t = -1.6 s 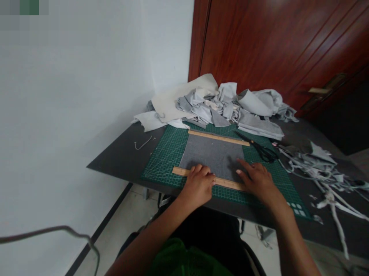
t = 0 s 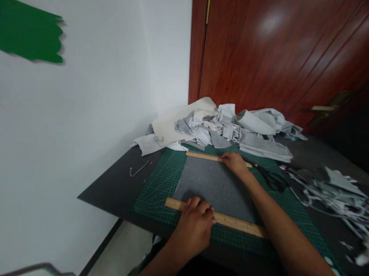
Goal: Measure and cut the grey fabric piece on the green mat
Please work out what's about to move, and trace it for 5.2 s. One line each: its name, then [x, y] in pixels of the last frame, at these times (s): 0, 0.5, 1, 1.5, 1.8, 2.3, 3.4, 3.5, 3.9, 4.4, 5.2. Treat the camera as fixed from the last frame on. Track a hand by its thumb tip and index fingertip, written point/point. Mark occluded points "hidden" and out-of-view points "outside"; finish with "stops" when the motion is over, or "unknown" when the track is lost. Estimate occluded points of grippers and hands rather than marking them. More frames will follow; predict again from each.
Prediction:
wide wooden ruler: [214, 217] [213, 215] [213, 215] [216, 216] [219, 218] [219, 217] [219, 217] [219, 217] [219, 218] [221, 219] [223, 223]
black scissors: [265, 173] [276, 173] [281, 174] [287, 175] stops
left hand: [212, 221]/[214, 216] [211, 218]/[215, 215] [212, 218]/[216, 214] [215, 222]/[218, 215] [217, 225]/[220, 214] [217, 226]/[219, 213] [216, 226]/[219, 214] [216, 226]/[219, 214] [217, 228]/[219, 214] [215, 220]/[218, 216] [219, 225]/[219, 225]
right hand: [220, 159]/[218, 160] [252, 162]/[251, 161] [243, 157]/[241, 155] [227, 160]/[228, 160] [226, 159]/[233, 160] [225, 158]/[234, 159] [225, 158]/[231, 158] [225, 158]/[229, 158] [225, 159]/[222, 157] [226, 160]/[224, 160] [227, 162]/[226, 162]

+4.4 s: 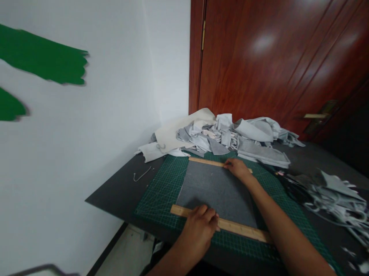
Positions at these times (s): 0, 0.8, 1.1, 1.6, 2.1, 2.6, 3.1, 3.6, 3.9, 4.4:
left hand: [215, 225]/[218, 220] [219, 229]/[219, 229] [220, 227]/[219, 229] [219, 229]/[219, 225] [220, 231]/[220, 223] [223, 233]/[220, 225] [221, 231]/[222, 225] [220, 230]/[220, 224] stops
right hand: [226, 166]/[224, 166] [228, 168]/[226, 168] [224, 166]/[227, 168] [225, 165]/[228, 168] stops

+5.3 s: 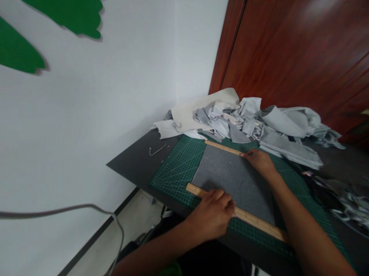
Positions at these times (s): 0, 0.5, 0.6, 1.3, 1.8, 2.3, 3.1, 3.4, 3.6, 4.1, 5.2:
left hand: [233, 214]/[232, 208] [224, 205]/[230, 211] [225, 206]/[229, 211] [226, 211]/[228, 207] [227, 211]/[227, 207] [232, 210]/[228, 208] [224, 209]/[224, 210] [224, 209]/[223, 210] [224, 209]/[223, 210] [234, 210]/[224, 208] [231, 207]/[222, 207]

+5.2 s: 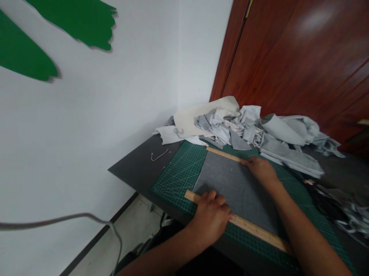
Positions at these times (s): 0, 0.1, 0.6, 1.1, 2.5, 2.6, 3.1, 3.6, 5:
right hand: [243, 161]/[248, 166] [244, 161]/[249, 167] [245, 161]/[251, 168] [246, 161]/[253, 168] [245, 163]/[255, 169] [246, 163]/[255, 169] [246, 163]/[254, 168] [246, 163]/[255, 169] [248, 162]/[255, 166]

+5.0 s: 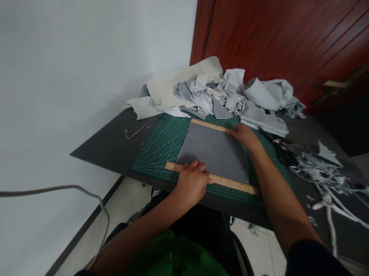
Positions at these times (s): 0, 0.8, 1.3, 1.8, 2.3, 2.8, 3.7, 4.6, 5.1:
left hand: [209, 180]/[205, 181] [208, 177]/[205, 180] [204, 179]/[211, 182] [210, 178]/[213, 181] stops

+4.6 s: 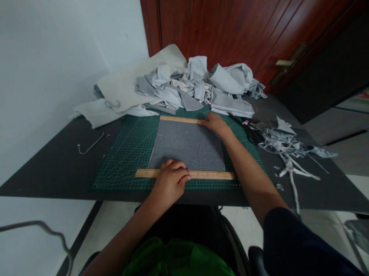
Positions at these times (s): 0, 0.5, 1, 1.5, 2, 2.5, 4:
narrow wooden ruler: [191, 121] [192, 121] [192, 121] [192, 121] [192, 120] [193, 122] [182, 127]
left hand: [189, 176]/[190, 178] [189, 175]/[190, 177] [189, 176]/[190, 177] [189, 176]/[190, 177] [188, 175]/[190, 177] [188, 179]/[190, 180] [187, 184]/[197, 170]
right hand: [200, 123]/[204, 121] [200, 122]/[204, 121] [200, 122]/[204, 121] [200, 122]/[204, 121] [200, 122]/[204, 121] [197, 123]/[203, 122] [149, 169]/[145, 178]

